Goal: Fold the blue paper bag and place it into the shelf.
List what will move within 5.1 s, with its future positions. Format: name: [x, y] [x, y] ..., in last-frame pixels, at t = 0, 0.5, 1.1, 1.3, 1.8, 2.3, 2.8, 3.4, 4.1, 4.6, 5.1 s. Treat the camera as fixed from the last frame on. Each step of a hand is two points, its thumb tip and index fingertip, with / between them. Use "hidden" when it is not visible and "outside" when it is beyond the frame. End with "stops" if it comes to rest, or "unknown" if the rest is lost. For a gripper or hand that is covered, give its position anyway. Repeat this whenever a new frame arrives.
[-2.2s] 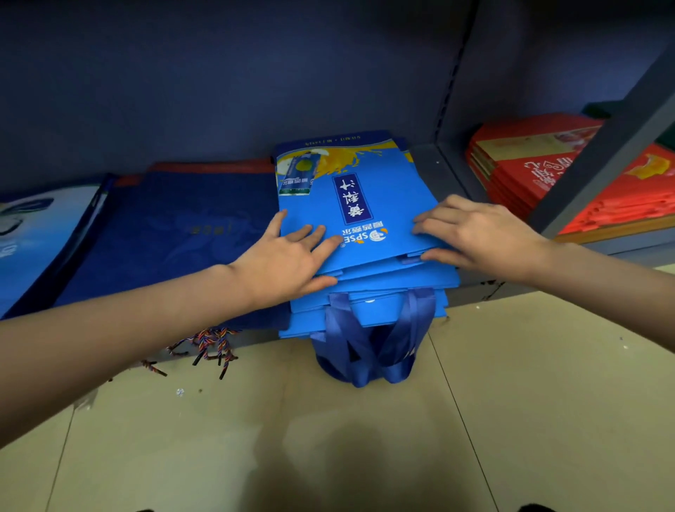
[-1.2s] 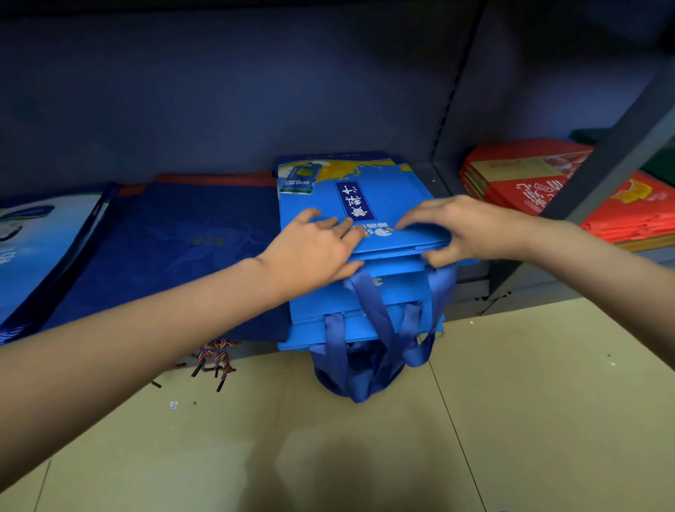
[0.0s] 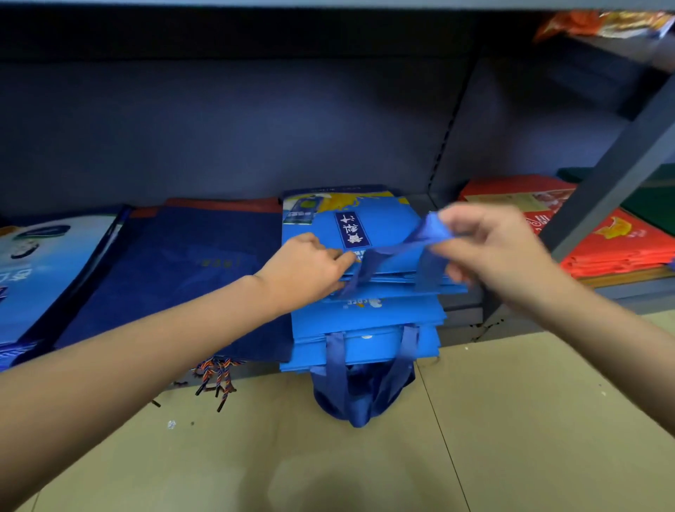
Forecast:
bunch of blue paper bags: [359, 234] [366, 225] [363, 230] [363, 227] [368, 224] [366, 228] [365, 232] [363, 235] [357, 242] [348, 246] [342, 247]
left hand: [336, 278]/[335, 261] [350, 244]/[332, 240] [342, 257]/[335, 250] [342, 251]/[336, 238] [345, 245]/[339, 234] [342, 264]/[340, 242] [339, 277]/[342, 249] [340, 283]/[341, 255] [341, 310]/[344, 269] [313, 297]/[346, 270] [314, 298]/[345, 274]
right hand: [426, 249]/[422, 249] [400, 328]/[384, 305] [404, 324]/[378, 284] [393, 364]/[376, 308] [370, 307]/[376, 258] [365, 385]/[360, 332] [444, 343]/[429, 301] [436, 292]/[447, 263] [418, 307]/[416, 269] [393, 321]/[390, 277] [384, 332]/[377, 272]

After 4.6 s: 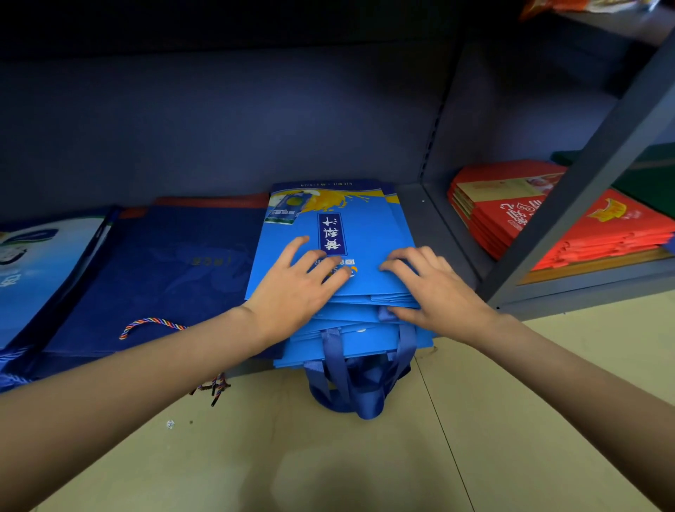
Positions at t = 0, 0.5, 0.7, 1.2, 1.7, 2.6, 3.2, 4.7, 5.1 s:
bunch of blue paper bags: [337, 239] [332, 240] [332, 240] [339, 233] [351, 222] [351, 214] [347, 226] [335, 239] [336, 241]
left hand: [304, 292]/[337, 264] [305, 293]/[336, 267] [306, 290]/[337, 264] [341, 288]/[343, 262] [349, 261]/[347, 236] [348, 250]/[344, 224] [340, 283]/[346, 248] [330, 311]/[336, 269] [334, 311]/[337, 275]
right hand: [385, 313]/[381, 268] [377, 325]/[368, 264] [377, 314]/[369, 260] [380, 315]/[383, 246] [420, 287]/[424, 274] [399, 256]/[408, 244] [401, 277]/[405, 234] [391, 305]/[379, 274] [392, 313]/[397, 256]

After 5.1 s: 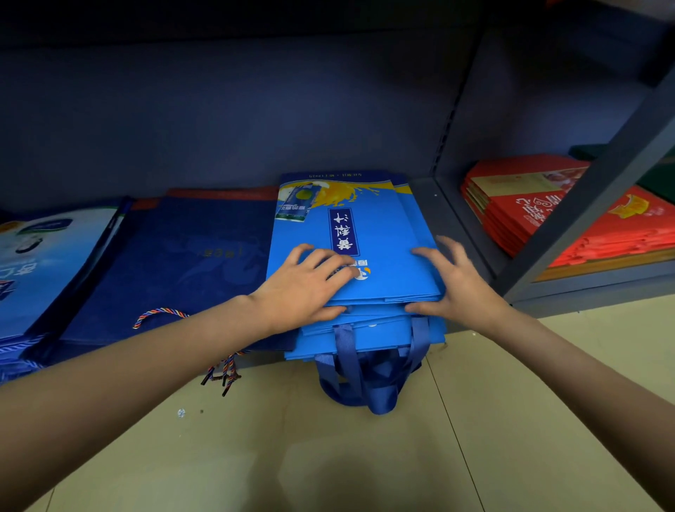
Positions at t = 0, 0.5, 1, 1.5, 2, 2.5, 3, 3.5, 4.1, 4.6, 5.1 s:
bunch of blue paper bags: [349, 234] [353, 238] [349, 240] [349, 241] [355, 238] [351, 240] [350, 241] [362, 237] [367, 226] [357, 235] [355, 222]
left hand: [346, 305]/[349, 269] [342, 329]/[348, 282] [338, 326]/[350, 283] [335, 320]/[324, 283] [328, 334]/[333, 286] [320, 332]/[328, 281] [325, 321]/[323, 266] [330, 326]/[338, 263] [352, 320]/[358, 245] [341, 309]/[358, 252] [342, 297]/[355, 237]
right hand: [404, 308]/[410, 250] [412, 312]/[407, 259] [408, 314]/[403, 263] [408, 314]/[401, 265] [351, 315]/[348, 261] [357, 338]/[355, 289] [393, 318]/[386, 261] [414, 322]/[421, 256] [425, 292]/[427, 235] [423, 315]/[414, 252] [409, 272]/[401, 231]

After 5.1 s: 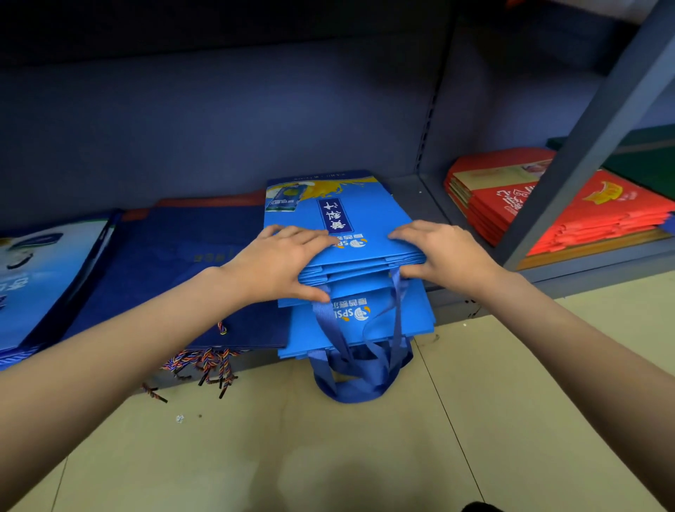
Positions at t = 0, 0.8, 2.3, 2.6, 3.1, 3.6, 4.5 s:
bunch of blue paper bags: [340, 220] [355, 199] [340, 197] [354, 191] [354, 195] stops
left hand: [331, 292]/[340, 234] [320, 207]/[315, 186] [319, 215]/[314, 193] [319, 193]/[313, 173] [321, 201]/[314, 180] [320, 204]/[313, 183] [319, 210]/[315, 187]
right hand: [394, 265]/[385, 227] [389, 289]/[404, 186] [367, 197]/[357, 187] [367, 292]/[353, 277] [359, 278]/[357, 248] [331, 270]/[352, 293] [416, 280]/[399, 260]

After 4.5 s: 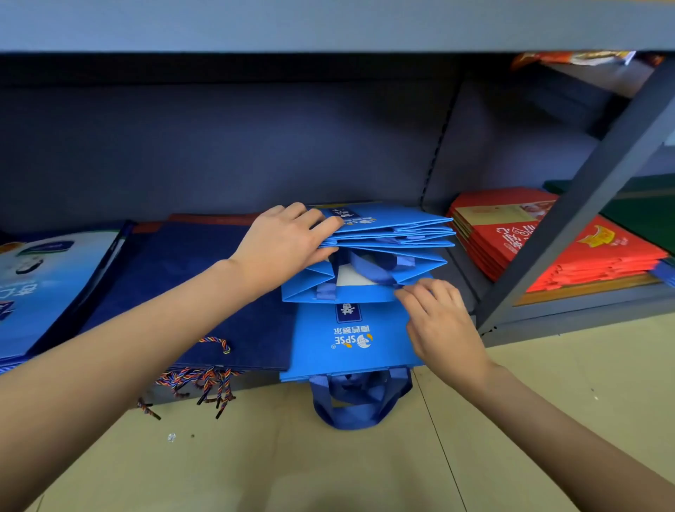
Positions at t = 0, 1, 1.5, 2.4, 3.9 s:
bunch of blue paper bags: [366, 231] [364, 222] [366, 223] [371, 217] [349, 265]
left hand: [332, 239]/[329, 216] [331, 220]/[323, 200] [331, 266]/[341, 209] [335, 246]/[336, 201] [326, 348]/[329, 282]
right hand: [420, 312]/[404, 290] [406, 237]/[429, 173] [393, 229]/[393, 206] [413, 254]/[416, 245] [390, 343]/[392, 283]

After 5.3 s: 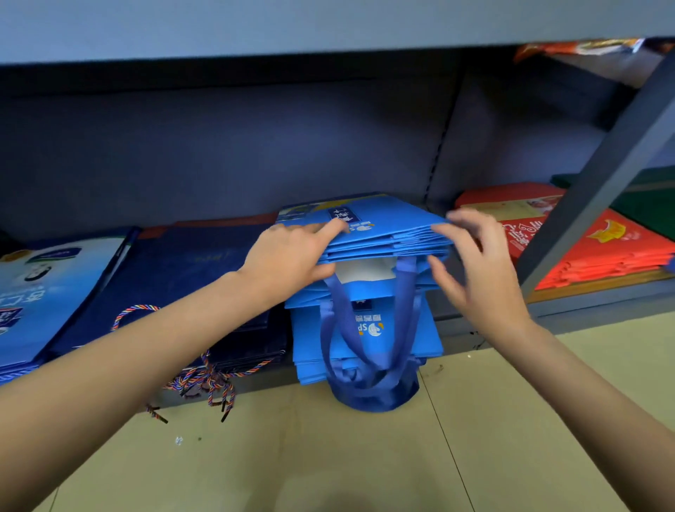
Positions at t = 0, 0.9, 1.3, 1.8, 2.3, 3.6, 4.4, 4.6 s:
left hand: [338, 252]/[347, 213] [322, 292]/[330, 252] [338, 270]/[344, 231] [324, 247]/[326, 214] [329, 255]/[332, 219] [338, 258]/[331, 219] [337, 259]/[332, 216] [338, 254]/[333, 211]
right hand: [431, 256]/[432, 226] [438, 254]/[433, 255] [378, 320]/[355, 306] [363, 322]/[363, 306] [360, 305]/[359, 262] [351, 291]/[364, 293] [425, 294]/[423, 288] [419, 311]/[414, 293]

